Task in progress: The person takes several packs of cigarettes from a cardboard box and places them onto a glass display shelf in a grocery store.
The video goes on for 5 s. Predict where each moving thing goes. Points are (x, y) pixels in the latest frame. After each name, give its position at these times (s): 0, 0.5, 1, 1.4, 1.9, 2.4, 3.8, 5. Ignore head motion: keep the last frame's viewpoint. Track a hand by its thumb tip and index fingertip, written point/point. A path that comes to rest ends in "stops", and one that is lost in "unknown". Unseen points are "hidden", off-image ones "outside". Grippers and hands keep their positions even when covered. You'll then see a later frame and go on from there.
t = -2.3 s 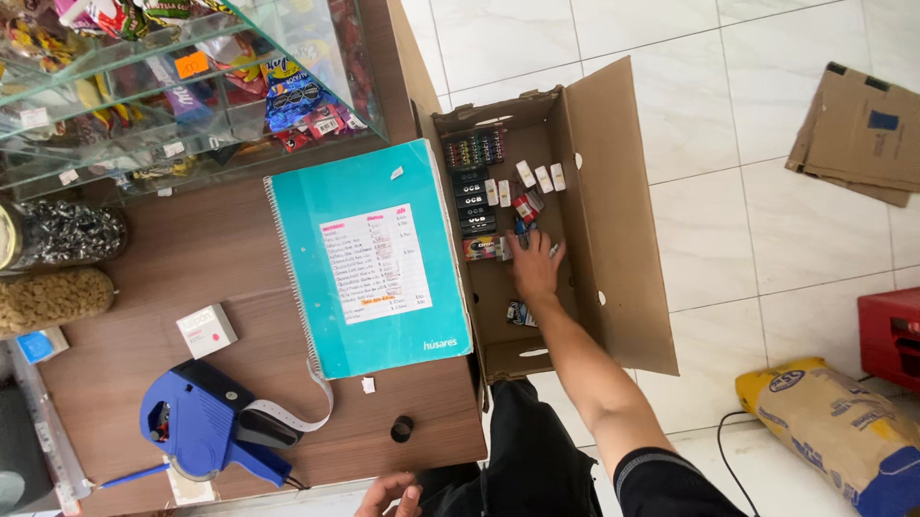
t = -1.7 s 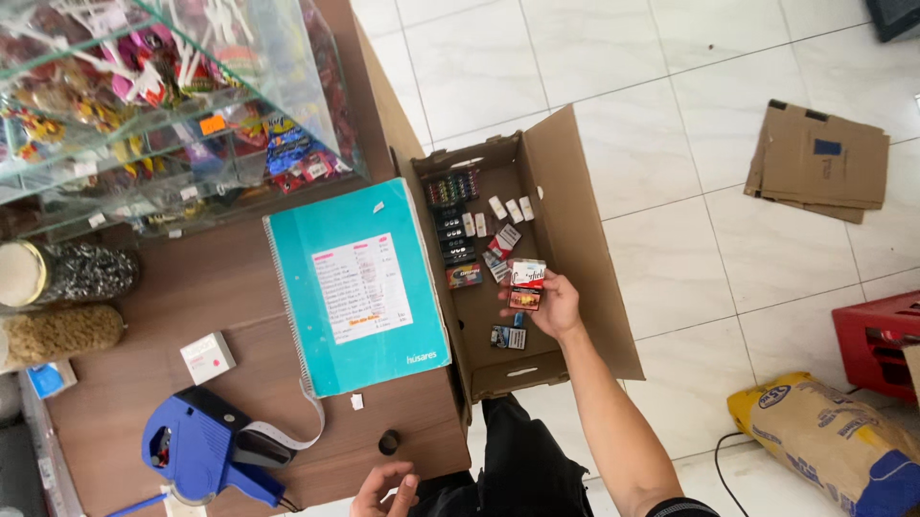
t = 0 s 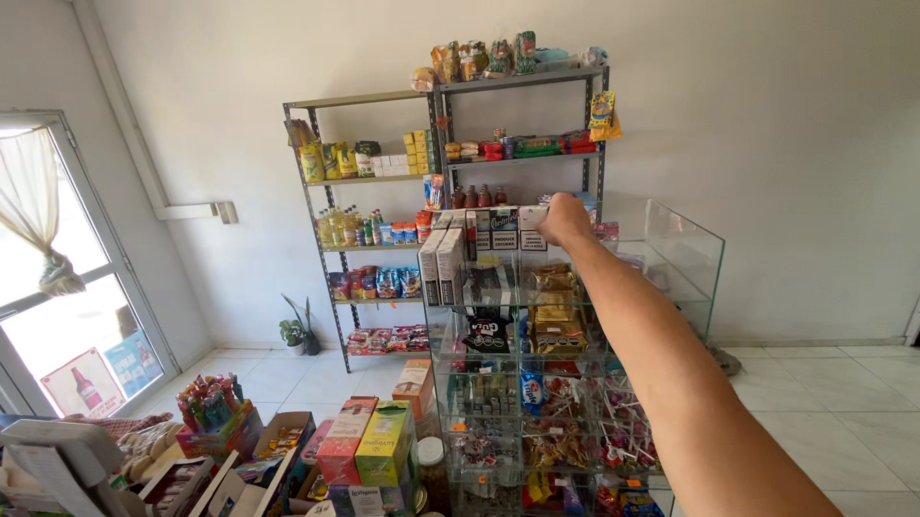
right hand: (540, 227)/(551, 218) (545, 232)/(564, 230) outside outside outside outside outside outside

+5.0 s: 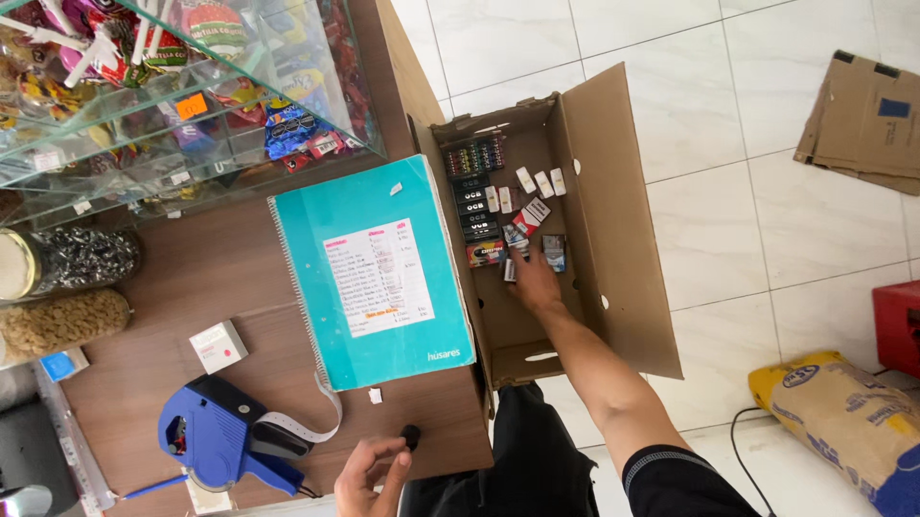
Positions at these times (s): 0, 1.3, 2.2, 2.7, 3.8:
bunch of blue cigarette packs: (517, 240) (514, 221) (524, 246) (474, 382) hidden
left hand: (405, 452)/(406, 445) (398, 472)/(398, 465) (404, 458)/(407, 453) (452, 435)/(421, 340) unknown
right hand: (511, 290)/(514, 252) (517, 262)/(516, 217) (506, 260)/(531, 232) (470, 411)/(470, 315) unknown

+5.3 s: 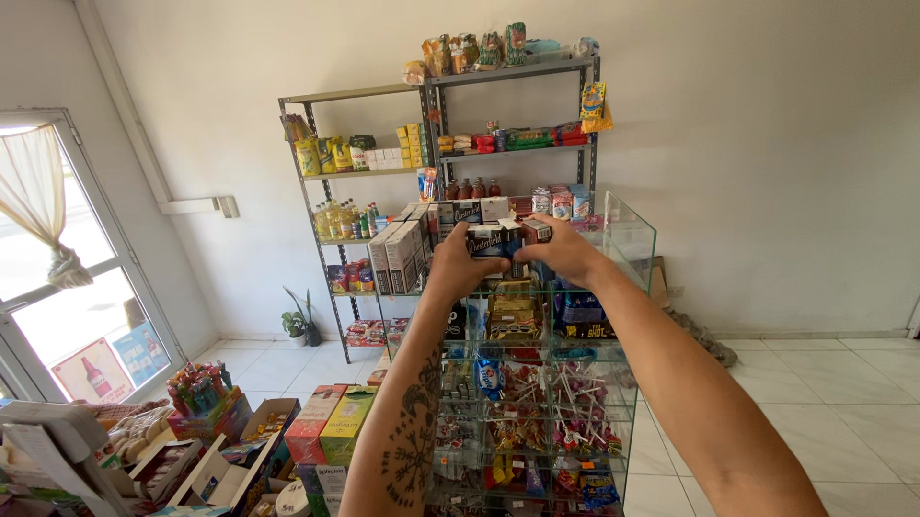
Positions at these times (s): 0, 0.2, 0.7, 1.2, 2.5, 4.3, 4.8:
bunch of blue cigarette packs: (503, 243) (500, 245) (502, 250) (502, 248) (490, 253) (494, 227) (498, 226)
left hand: (513, 262)/(468, 225) (490, 258)/(467, 226) (521, 270)/(475, 224) (486, 261)/(466, 230) (482, 265)/(466, 235) unknown
right hand: (508, 255)/(519, 226) (511, 256)/(515, 235) (525, 247)/(527, 223) (542, 243)/(533, 218) (490, 271)/(507, 206) (495, 242)/(493, 206) (520, 267)/(516, 225)

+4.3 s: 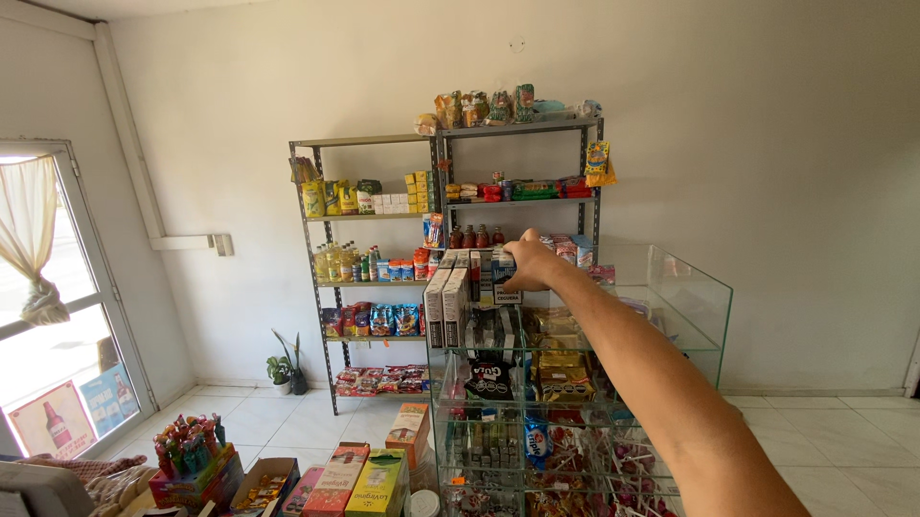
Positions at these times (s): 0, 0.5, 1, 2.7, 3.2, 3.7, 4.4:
right hand: (506, 291)/(503, 254) (541, 321)/(535, 276) outside outside outside outside outside

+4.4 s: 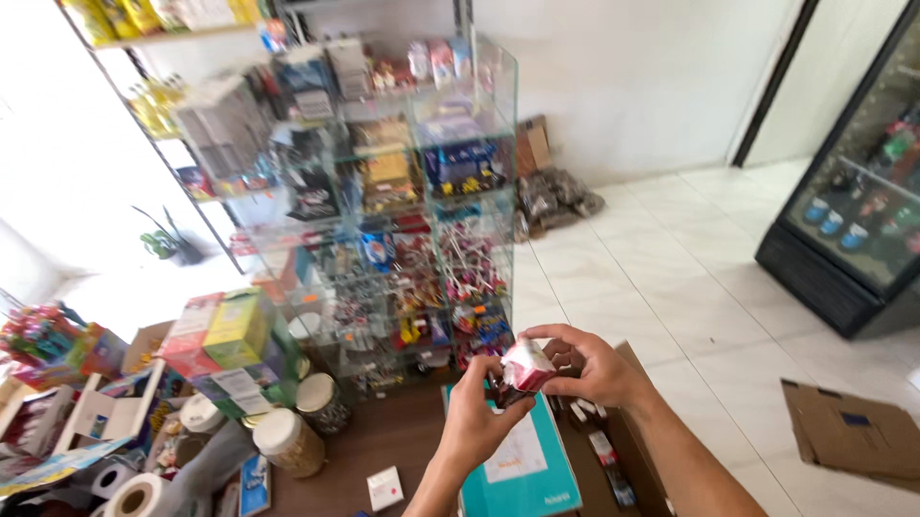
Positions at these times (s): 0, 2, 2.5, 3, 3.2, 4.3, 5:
pair of red Marlboro packs: (525, 368) (381, 60) (377, 51) stops
right hand: (539, 386)/(524, 337) (376, 73)/(378, 32) (384, 89)/(378, 43) (591, 429)/(590, 430) (616, 461)/(615, 459) (576, 409)/(584, 402) (593, 412)/(589, 397)

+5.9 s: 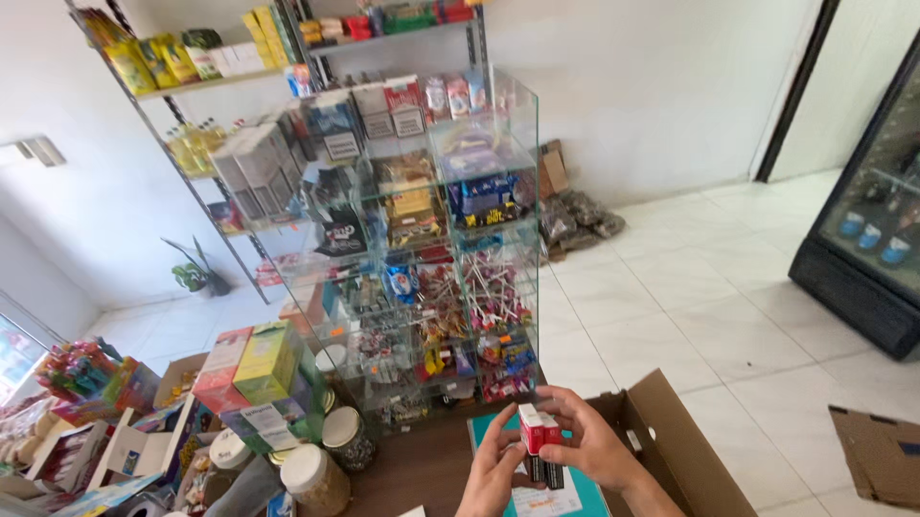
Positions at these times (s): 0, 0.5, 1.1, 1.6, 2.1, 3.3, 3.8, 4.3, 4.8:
pair of red Marlboro packs: (540, 442) (480, 402) (415, 118) (408, 107) (391, 97) hidden hidden hidden hidden
red Marlboro pack: (629, 433) (629, 433) (629, 433) (629, 433) (629, 433) (629, 433) (625, 423) (632, 428) (622, 454)
left hand: (522, 432)/(519, 410) (481, 417)/(479, 373) unknown
right hand: (537, 445)/(535, 393) (500, 398)/(475, 341) (418, 127)/(418, 88) (410, 112)/(417, 75) (448, 194)/(444, 173) (621, 466)/(628, 443) (625, 437)/(628, 429) (633, 435)/(631, 430) (637, 442)/(653, 448)

